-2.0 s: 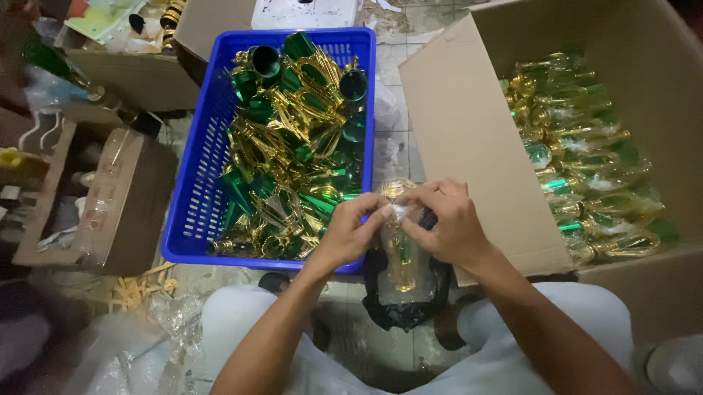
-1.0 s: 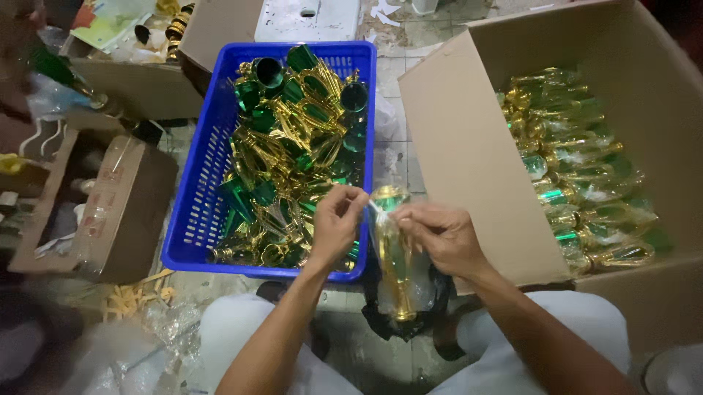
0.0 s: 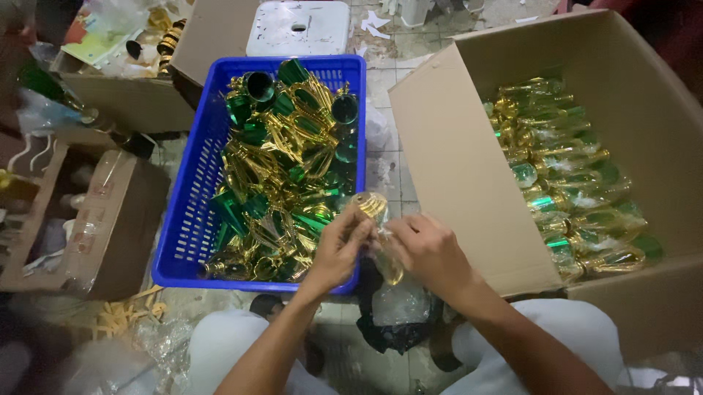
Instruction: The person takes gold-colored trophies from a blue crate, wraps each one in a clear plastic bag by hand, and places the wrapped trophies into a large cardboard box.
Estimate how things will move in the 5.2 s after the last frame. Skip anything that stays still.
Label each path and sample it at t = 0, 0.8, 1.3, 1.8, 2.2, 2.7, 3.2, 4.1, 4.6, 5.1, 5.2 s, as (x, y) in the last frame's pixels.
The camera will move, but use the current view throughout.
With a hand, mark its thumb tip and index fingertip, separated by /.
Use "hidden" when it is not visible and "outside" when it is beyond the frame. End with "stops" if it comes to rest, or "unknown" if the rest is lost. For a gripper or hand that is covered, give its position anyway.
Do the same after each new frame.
gold and green trophy in clear plastic bag: (379, 238) (374, 268) (371, 222) (379, 223) (388, 245) (394, 248) (387, 246) (386, 245) (389, 251) (378, 244) (376, 237)
left hand: (369, 222)/(374, 232) (363, 206)/(361, 212) (390, 232)/(381, 233) (385, 227)/(392, 215) (381, 227)/(389, 226) (390, 228)/(392, 225) (382, 222)/(382, 223) (381, 218)/(378, 224) (385, 220)/(382, 225) (373, 215)/(371, 219) (369, 210)/(368, 215)
right hand: (390, 235)/(390, 229) (380, 233)/(378, 244) (379, 231)/(387, 233) (387, 230)/(393, 242) (392, 220)/(400, 242) (396, 214)/(396, 231) (386, 228)/(400, 212) (380, 222)/(382, 219) (387, 239)/(391, 232) (379, 222)/(382, 218) (380, 221)/(382, 218)

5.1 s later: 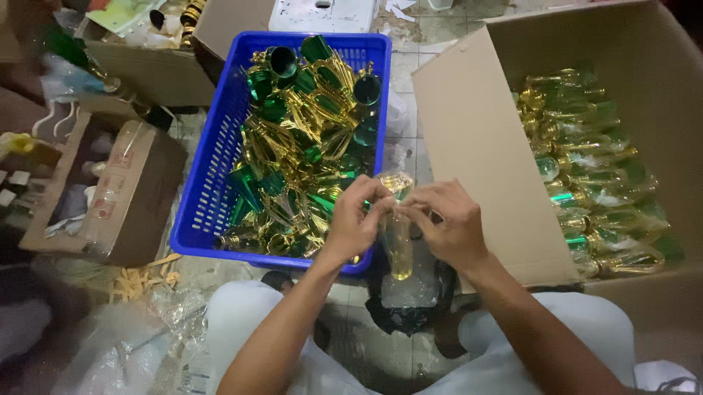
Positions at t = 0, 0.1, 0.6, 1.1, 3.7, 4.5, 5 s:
gold and green trophy in clear plastic bag: (397, 226) (395, 219) (401, 197) (502, 177) (537, 112) hidden hidden
left hand: (393, 197)/(390, 201) (390, 191)/(387, 197) (379, 190)/(384, 199) (413, 203)/(414, 200) (354, 228)/(336, 204) (389, 241)/(379, 217) (363, 253)/(353, 234)
right hand: (399, 204)/(402, 200) (400, 202)/(403, 200) (391, 232)/(418, 186) (500, 212)/(534, 151) (529, 124)/(526, 123) (447, 233)/(435, 225) (403, 285)/(405, 272)

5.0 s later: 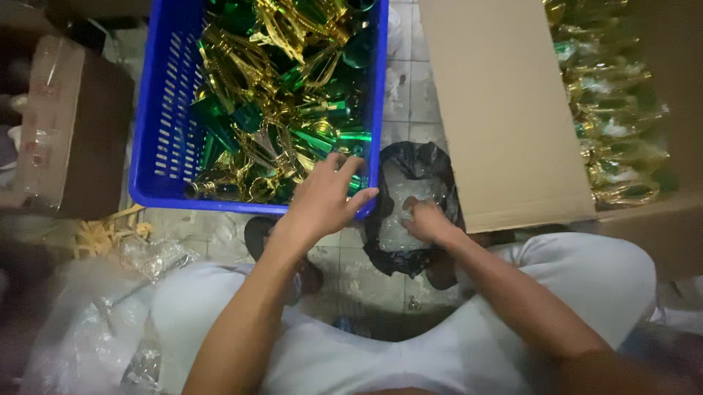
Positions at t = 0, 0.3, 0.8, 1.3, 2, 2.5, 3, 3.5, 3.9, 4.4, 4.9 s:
clear plastic bag: hidden (409, 216) (419, 199) (426, 155) (416, 143) (400, 172) (409, 147) (402, 154) (373, 142) (459, 137) (402, 142)
left hand: (375, 191)/(361, 170) (366, 194)/(356, 174) (429, 221)/(412, 174) (400, 138)/(402, 162) (357, 125)/(343, 133) (361, 131)/(341, 130) (412, 198)/(376, 137) (388, 190)/(371, 147) (392, 170)/(378, 173) (466, 256)/(444, 247) (364, 112)/(366, 124)
right hand: (403, 222)/(405, 208) (398, 219)/(399, 215) (448, 183)/(451, 194) (428, 172)/(420, 169) (472, 116)/(468, 129) (400, 199)/(443, 116) (445, 141)/(437, 137) (419, 147)/(408, 146) (389, 182)/(387, 199) (380, 157)/(453, 63) (352, 200)/(382, 134)

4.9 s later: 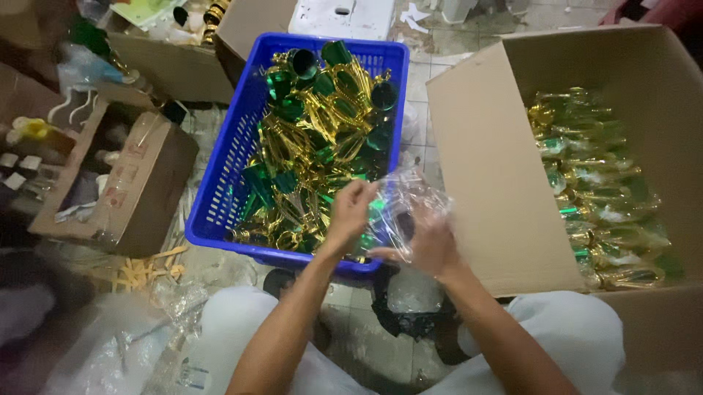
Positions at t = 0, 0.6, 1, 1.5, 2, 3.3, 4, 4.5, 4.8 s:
gold and green trophy cup: (344, 78) (344, 78) (344, 78) (344, 78) (344, 78) (337, 65) (347, 61) (268, 88) (260, 115)
clear plastic bag: (406, 211) (417, 200) (383, 194) (392, 201) (364, 204) (249, 156) (245, 146) (238, 137) (245, 108)
left hand: (377, 185)/(379, 195) (374, 204)/(364, 199) (326, 171)/(334, 182) (350, 189)/(351, 198) (379, 223)/(348, 232) (228, 176)/(234, 169) (243, 157)/(243, 155) (313, 160)/(291, 142) (313, 161)/(285, 148)
right hand: (361, 254)/(390, 202) (437, 187)/(427, 195) (441, 200)/(438, 185) (451, 184)/(447, 203) (385, 219)/(385, 225) (332, 90)/(344, 40) (340, 73)/(358, 26) (276, 149)/(291, 77) (280, 172)/(284, 103)

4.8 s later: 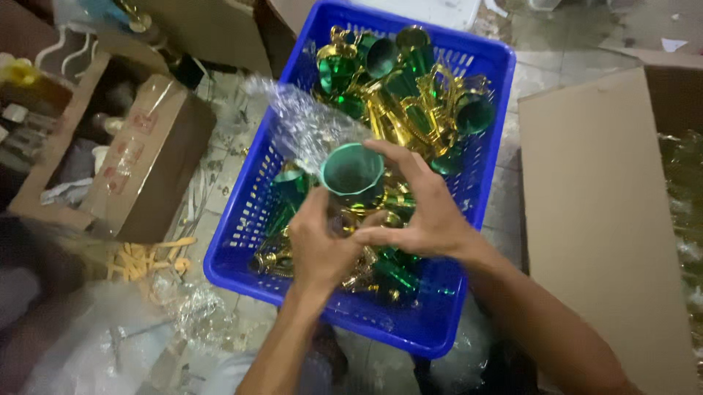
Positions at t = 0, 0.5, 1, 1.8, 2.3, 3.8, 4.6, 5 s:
gold and green trophy cup: (354, 192) (299, 188) (321, 181) (545, 308) outside outside outside (645, 373)
clear plastic bag: (302, 126) (229, 105) (247, 89) (464, 145) (508, 196) (557, 231) (537, 300) (493, 271)
gold trophy lid: hidden hidden hidden (544, 241) (577, 294) (580, 288) (654, 326) (583, 301)
left hand: (387, 218)/(346, 184) (335, 200)/(290, 180) (325, 202)/(299, 171) (478, 276)/(479, 225) (520, 320)/(507, 270) (566, 342)/(514, 296) (531, 280)/(519, 241) (492, 270)/(476, 269)
right hand: (349, 242)/(365, 140) (393, 231)/(405, 232) (387, 228)/(385, 226) (580, 227)/(538, 195) (592, 291)/(568, 256) (520, 360)/(597, 265) (555, 308)/outside (521, 301)/(604, 295)

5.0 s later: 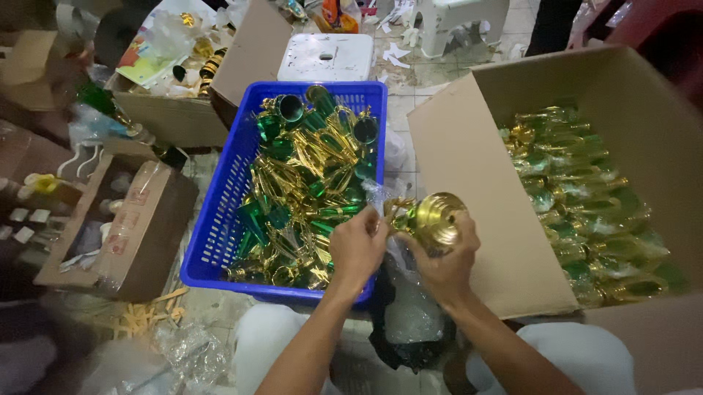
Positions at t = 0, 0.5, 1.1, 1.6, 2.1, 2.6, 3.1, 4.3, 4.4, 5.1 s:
gold and green trophy cup: (420, 219) (397, 237) (407, 228) (426, 212) (452, 191) (460, 201) (416, 233) (407, 234) stops
clear plastic bag: (390, 225) (403, 218) (408, 204) (428, 214) (463, 201) (471, 206) (413, 226) (406, 229) (406, 228) (413, 233)
gold trophy lid: (440, 221) (396, 230) (407, 217) (424, 206) (512, 181) hidden hidden hidden hidden hidden
left hand: (386, 223)/(380, 228) (380, 209)/(376, 231) (392, 231)/(387, 214) (454, 258)/(449, 265) (412, 223)/(416, 234) (455, 262)/(423, 250) (414, 221)/(416, 218) (396, 226)/(400, 223) (400, 226)/(407, 222) (401, 207)/(404, 203)
right hand: (405, 235)/(450, 212) (404, 255)/(394, 225) (417, 243)/(407, 209) (424, 224)/(437, 195) (443, 204)/(517, 178) (437, 218)/(511, 176) (419, 265)/(412, 229) (410, 258)/(399, 224) (408, 256)/(403, 223) (429, 247)/(429, 226)

